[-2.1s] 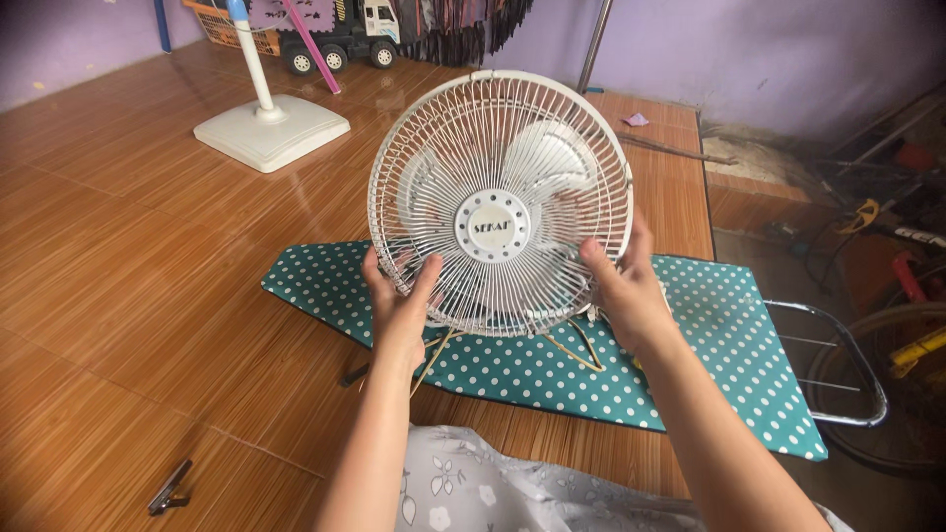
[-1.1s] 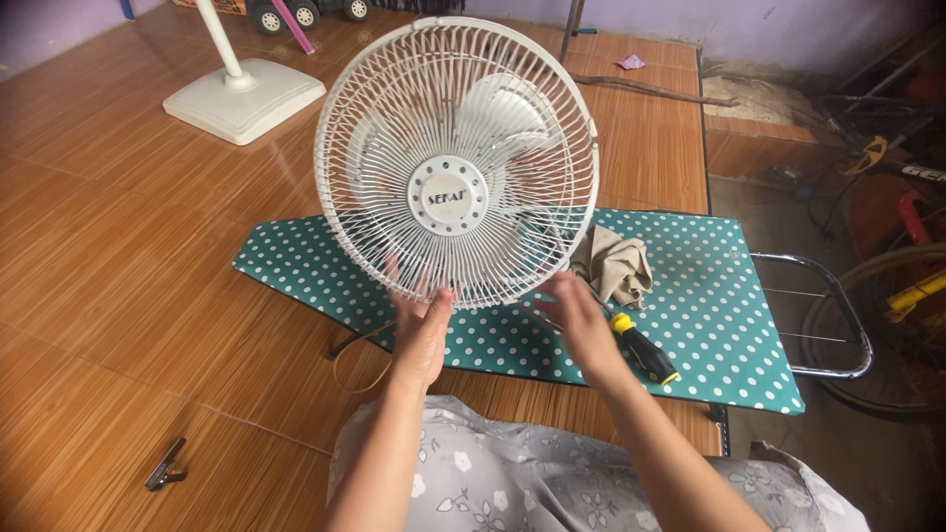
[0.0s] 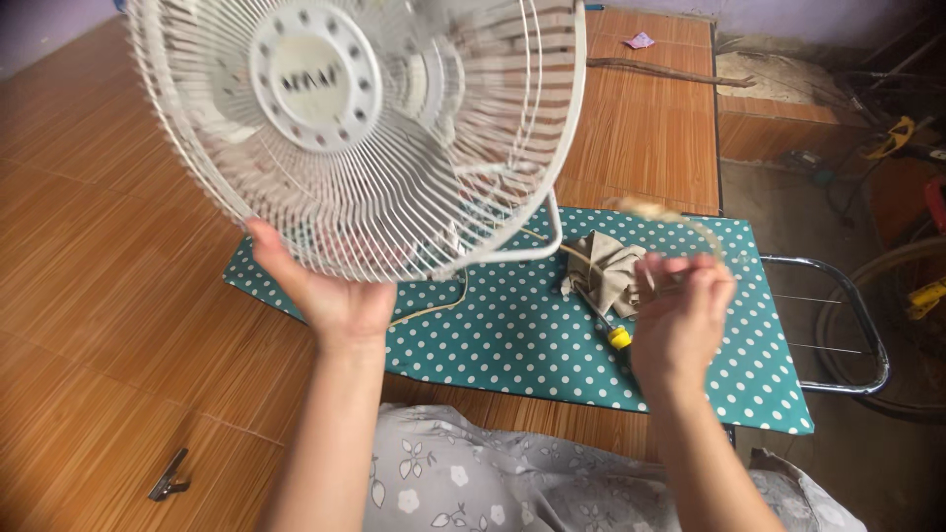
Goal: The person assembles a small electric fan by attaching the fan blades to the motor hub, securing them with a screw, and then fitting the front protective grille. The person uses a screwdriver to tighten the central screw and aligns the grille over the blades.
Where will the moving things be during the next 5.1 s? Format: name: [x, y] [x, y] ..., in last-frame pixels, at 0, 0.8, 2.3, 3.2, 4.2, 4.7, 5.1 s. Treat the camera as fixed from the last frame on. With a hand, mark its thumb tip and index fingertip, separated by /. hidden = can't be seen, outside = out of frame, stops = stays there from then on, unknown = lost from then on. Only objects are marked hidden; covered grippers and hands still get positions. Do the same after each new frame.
small white electric fan: [347, 103] [306, 113] [242, 147] [357, 164] [351, 177] [383, 183] [385, 186]
beige power cord: [692, 233] [541, 307] [583, 191] [547, 317] [651, 102] [718, 197] [638, 206]
left hand: [254, 230]/[307, 168] [214, 258]/[285, 180] [156, 302]/[240, 213] [230, 298]/[312, 230] [288, 296]/[325, 241] [321, 286]/[362, 241] [327, 285]/[366, 242]
right hand: [701, 271]/[695, 268] [559, 277]/[542, 269] [553, 232]/[546, 177] [438, 261]/[412, 244] outside [772, 258]/[766, 239] [582, 265]/[595, 239]

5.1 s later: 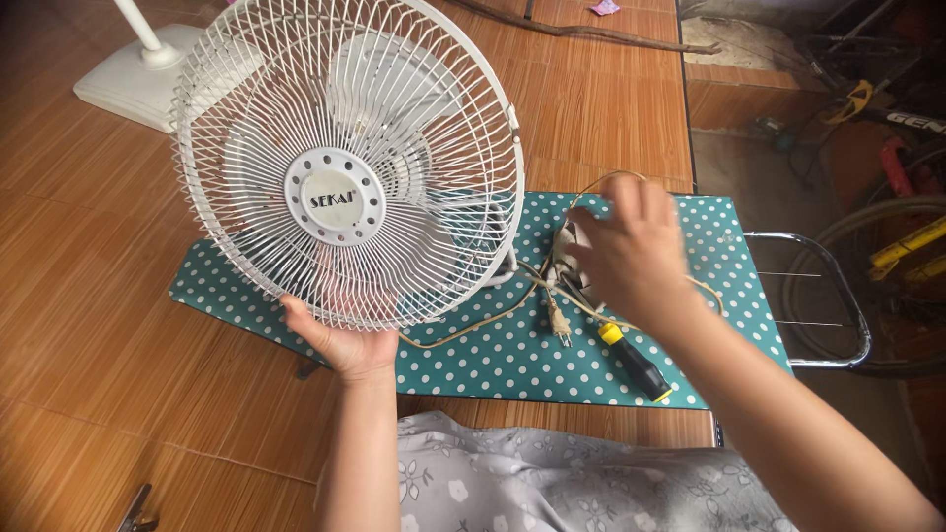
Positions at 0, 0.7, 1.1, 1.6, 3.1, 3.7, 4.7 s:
small white electric fan: [343, 186] [387, 170] [347, 162] [370, 165] [378, 179] [368, 179] [404, 182]
beige power cord: [639, 236] [642, 228] [625, 298] [638, 291] [680, 364] [632, 339] [563, 214]
left hand: [285, 303]/[328, 248] [334, 294]/[357, 238] [307, 301]/[348, 236] [312, 297]/[349, 234] [431, 316]/[400, 275] [393, 294]/[409, 283] [326, 263]/[283, 237]
right hand: [561, 262]/[573, 233] [548, 197]/[532, 199] [566, 153]/[542, 141] [704, 67]/[679, 27] [734, 302]/[712, 274] [620, 313]/[630, 283] [528, 132]/[568, 70]

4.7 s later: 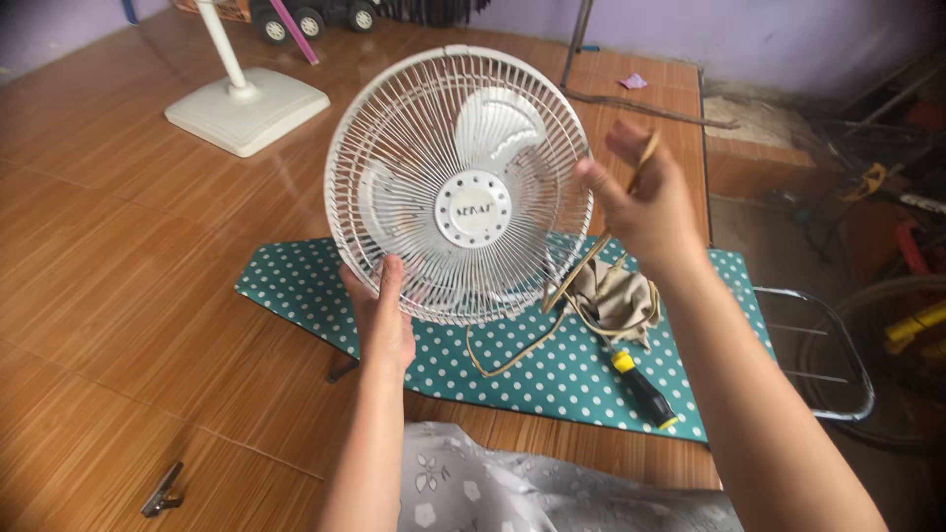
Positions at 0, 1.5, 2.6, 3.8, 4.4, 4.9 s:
small white electric fan: [469, 201] [445, 203] stops
beige power cord: [606, 236] [730, 358] [644, 364] [480, 51] [626, 234] [598, 262]
left hand: [399, 261]/[358, 238] [395, 290]/[338, 270] [605, 418]/[629, 396] [243, 118]/[264, 136] [318, 178]/[324, 165] [378, 250]/[379, 238]
right hand: [584, 166]/[619, 122] [755, 269]/[805, 179] [674, 343]/[637, 280] [607, 79]/[597, 74] [568, 137]/[554, 129] [547, 203]/[543, 184]

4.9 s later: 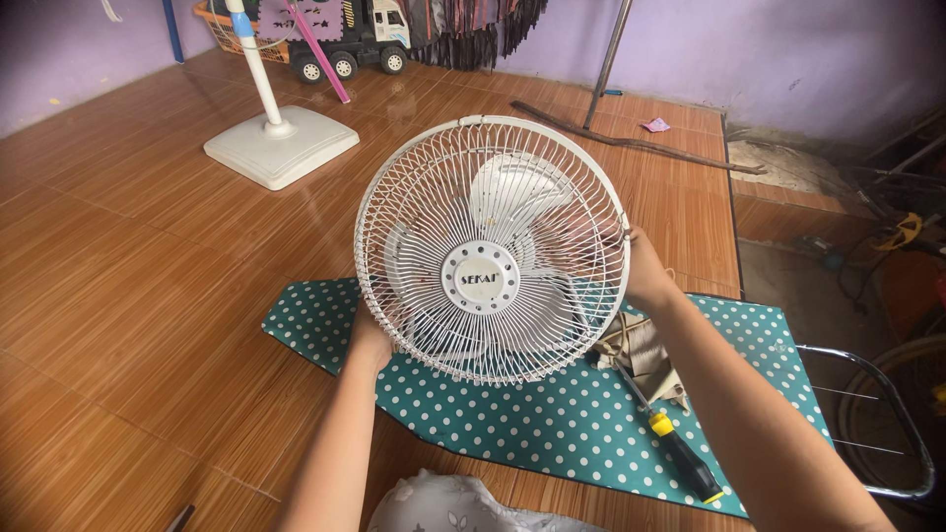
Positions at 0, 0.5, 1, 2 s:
beige power cord: [636, 325] [672, 305] [638, 334] [638, 334]
left hand: [404, 297]/[405, 285] [447, 321]/[438, 297] [415, 348]/[371, 296] [514, 442]/[416, 387]
right hand: [581, 260]/[577, 240] [559, 300]/[554, 259] [674, 224]/[643, 204] [691, 476]/[688, 404]

